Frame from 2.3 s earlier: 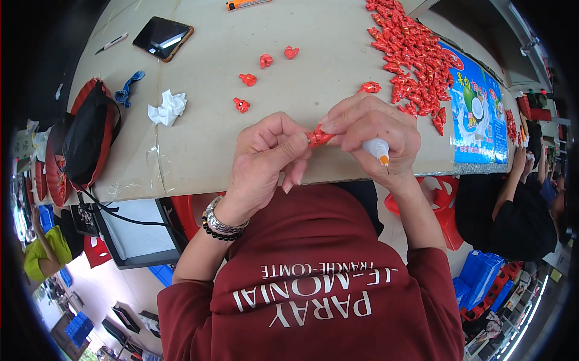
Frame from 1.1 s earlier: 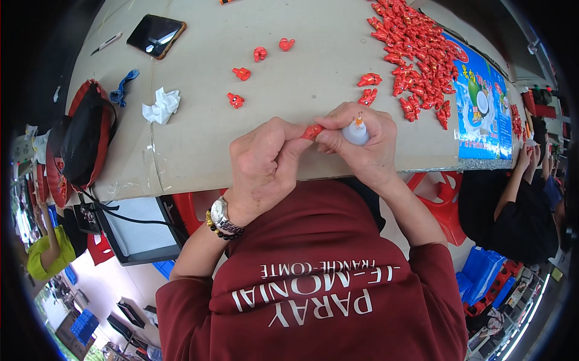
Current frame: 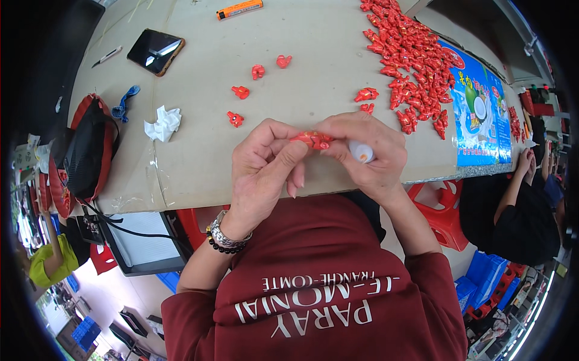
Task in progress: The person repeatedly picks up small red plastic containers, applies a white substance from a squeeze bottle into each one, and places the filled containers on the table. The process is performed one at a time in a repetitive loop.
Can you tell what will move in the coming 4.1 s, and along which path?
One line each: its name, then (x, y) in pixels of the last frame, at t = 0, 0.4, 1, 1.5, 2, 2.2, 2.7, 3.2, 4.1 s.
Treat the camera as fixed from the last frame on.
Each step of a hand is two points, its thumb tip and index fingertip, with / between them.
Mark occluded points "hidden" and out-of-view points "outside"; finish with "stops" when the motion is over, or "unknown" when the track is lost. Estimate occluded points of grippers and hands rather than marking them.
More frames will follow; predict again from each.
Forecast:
white squeeze bottle with orange nozzle: (362, 152) (359, 150) (351, 169) (356, 142) (354, 138) (354, 138) (353, 140) (352, 146) (352, 154)
red plastic figurine with gold marks: (314, 140) (315, 145) (313, 152) (312, 143) (315, 145) (316, 146) (315, 149) (315, 152) (313, 156)
left hand: (301, 140)/(304, 137) (301, 142)/(305, 142) (303, 155)/(307, 151) (299, 150)/(303, 144) (303, 150)/(307, 151) (304, 151)/(307, 152) (304, 152)/(307, 153) (305, 153)/(308, 155) (303, 160)/(307, 157)
right hand: (321, 149)/(326, 129) (319, 156)/(323, 134) (313, 163)/(317, 147) (319, 148)/(322, 133) (320, 146)/(321, 141) (319, 146)/(320, 140) (319, 148)/(321, 142) (319, 151)/(320, 146) (319, 157)/(322, 153)

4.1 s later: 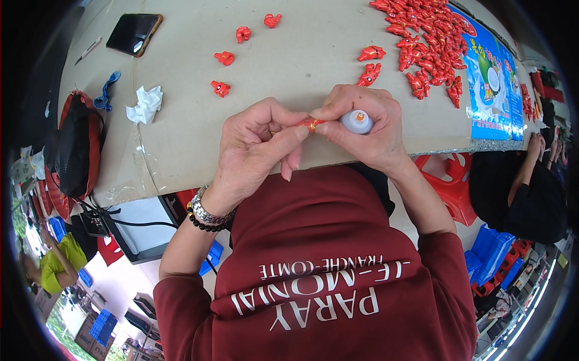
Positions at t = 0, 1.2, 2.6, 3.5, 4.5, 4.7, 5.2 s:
white squeeze bottle with orange nozzle: (357, 121) (359, 123) (355, 132) (354, 134) (356, 120) (356, 115) (353, 120)
left hand: (301, 128)/(306, 125) (298, 129)/(304, 122) (297, 129)/(302, 127) (296, 129)/(301, 128) (294, 123)/(300, 117) (295, 122)/(300, 111) (285, 109)/(292, 118)
right hand: (319, 125)/(322, 120) (316, 128)/(324, 118) (316, 128)/(321, 123) (316, 130)/(319, 125) (314, 121)/(318, 111) (315, 118)/(319, 106) (309, 124)/(314, 106)

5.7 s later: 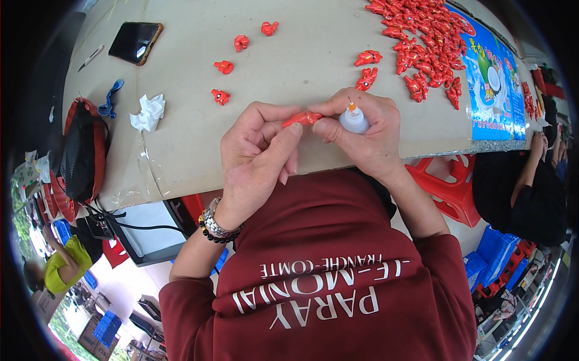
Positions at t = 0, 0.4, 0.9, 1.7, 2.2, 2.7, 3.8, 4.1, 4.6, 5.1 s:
white squeeze bottle with orange nozzle: (354, 119) (351, 121) (351, 122) (371, 99) (368, 115) (360, 115) (413, 74) (378, 101) (371, 119) (356, 120)
red plastic figurine with gold marks: (302, 119) (302, 122) (307, 121) (334, 106) (329, 117) (313, 117) (352, 84) stops
small red plastic head piece: (221, 97) (221, 97) (221, 97) (221, 97) (221, 97) (221, 97) (233, 108) (284, 113) stops
left hand: (294, 125)/(297, 116) (294, 127)/(297, 122) (296, 125)/(301, 122) (317, 113)/(316, 119) (312, 121)/(315, 126) (309, 123)/(311, 118) (244, 113)/(232, 102) (282, 119)/(287, 110) (267, 114)/(293, 116) (266, 113)/(297, 120)
right hand: (312, 127)/(318, 112) (309, 131)/(319, 117) (312, 126)/(316, 117) (339, 104)/(347, 101) (335, 116)/(344, 114) (324, 122)/(325, 114) (381, 82)/(383, 56) (376, 113)/(374, 83) (373, 129)/(383, 109) (359, 130)/(367, 112)

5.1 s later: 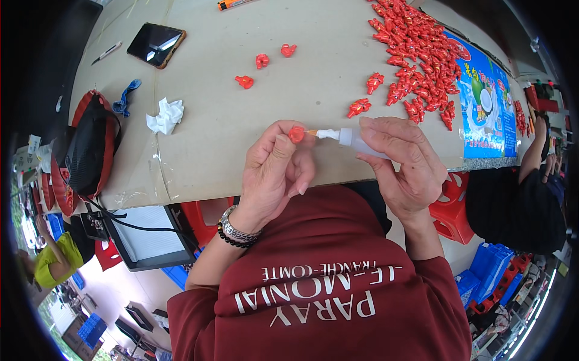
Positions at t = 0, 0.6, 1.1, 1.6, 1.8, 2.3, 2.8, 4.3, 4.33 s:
left hand: (281, 129)/(307, 137) (283, 130)/(307, 136) (283, 130)/(307, 136) (294, 133)/(303, 129) (297, 135)/(302, 129) (297, 138)/(297, 129) (296, 143)/(289, 126) (291, 135)/(291, 123) (290, 133)/(292, 123)
right hand: (361, 149)/(371, 133) (367, 145)/(373, 129) (365, 149)/(372, 133) (369, 153)/(382, 140) (368, 154)/(381, 140) (364, 150)/(377, 139) unknown

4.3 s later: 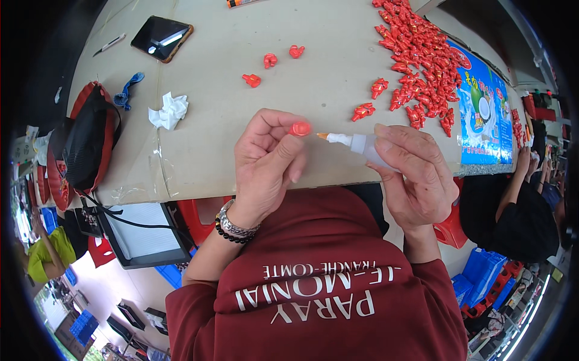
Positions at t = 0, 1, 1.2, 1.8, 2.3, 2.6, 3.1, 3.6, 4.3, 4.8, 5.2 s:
white squeeze bottle with orange nozzle: (367, 146) (392, 117) (369, 70) (313, 38) (369, 116) (367, 128) (361, 147) (360, 152) (359, 130) (352, 136) (351, 136)
small red plastic head piece: (300, 128) (294, 133) (298, 137) (295, 128) (303, 126) (308, 129) (312, 136) (314, 141) (312, 137) stops
small red plastic body piece: (297, 51) (297, 51) (297, 51) (301, 48) (324, 120) (321, 127) (320, 135) (321, 141) (321, 131) (316, 131) (316, 131)
left hand: (297, 133)/(299, 123) (286, 129)/(298, 132) (290, 135)/(295, 135) (289, 131)/(295, 125) (296, 129)/(301, 124) (302, 134)/(306, 130) (306, 139)/(309, 138) (308, 141)/(311, 146) (299, 130)/(302, 140) stops
right hand: (368, 156)/(382, 144) (383, 125)/(396, 91) (352, 85)/(360, 61) (306, 51)/(305, 42) (329, 126)/(327, 108) (325, 136)/(328, 116) (322, 149)/(327, 128) (319, 155)/(326, 136) (320, 138)/(322, 124) (312, 138)/(323, 127) (311, 137)/(320, 126)

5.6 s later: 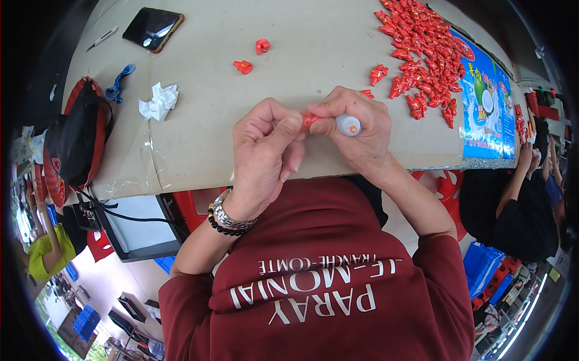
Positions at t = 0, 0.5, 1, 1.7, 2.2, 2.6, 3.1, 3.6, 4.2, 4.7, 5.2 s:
white squeeze bottle with orange nozzle: (348, 125) (357, 111) (352, 114) (348, 107) (345, 106) (346, 107) (347, 123) (345, 118) (353, 113) (358, 126) (364, 127)
small red plastic head piece: (305, 123) (299, 115) (296, 111) (301, 113) (299, 114) (299, 114) (300, 120) (300, 123) (301, 122) (301, 126) (306, 127)
small red plastic body piece: (312, 118) (316, 114) (314, 114) (309, 114) (307, 115) (307, 115) (308, 122) (307, 123) (316, 122) (318, 127) (323, 128)
left hand: (295, 113)/(296, 127) (301, 124)/(296, 110) (297, 115)/(298, 107) (295, 116)/(299, 114) (293, 116)/(297, 116) (292, 116)/(296, 116) (290, 120)/(293, 122) (291, 119)/(293, 124) (291, 122)/(294, 124) (300, 133)/(301, 121) (303, 131)/(306, 122)
right hand: (305, 125)/(314, 112) (317, 115)/(324, 111) (314, 118)/(319, 113) (313, 116)/(314, 115) (311, 118)/(312, 116) (311, 117)/(311, 115) (315, 125)/(310, 115) (312, 123)/(312, 115) (314, 129)/(314, 113) (317, 134)/(316, 117) (327, 133)/(325, 112)

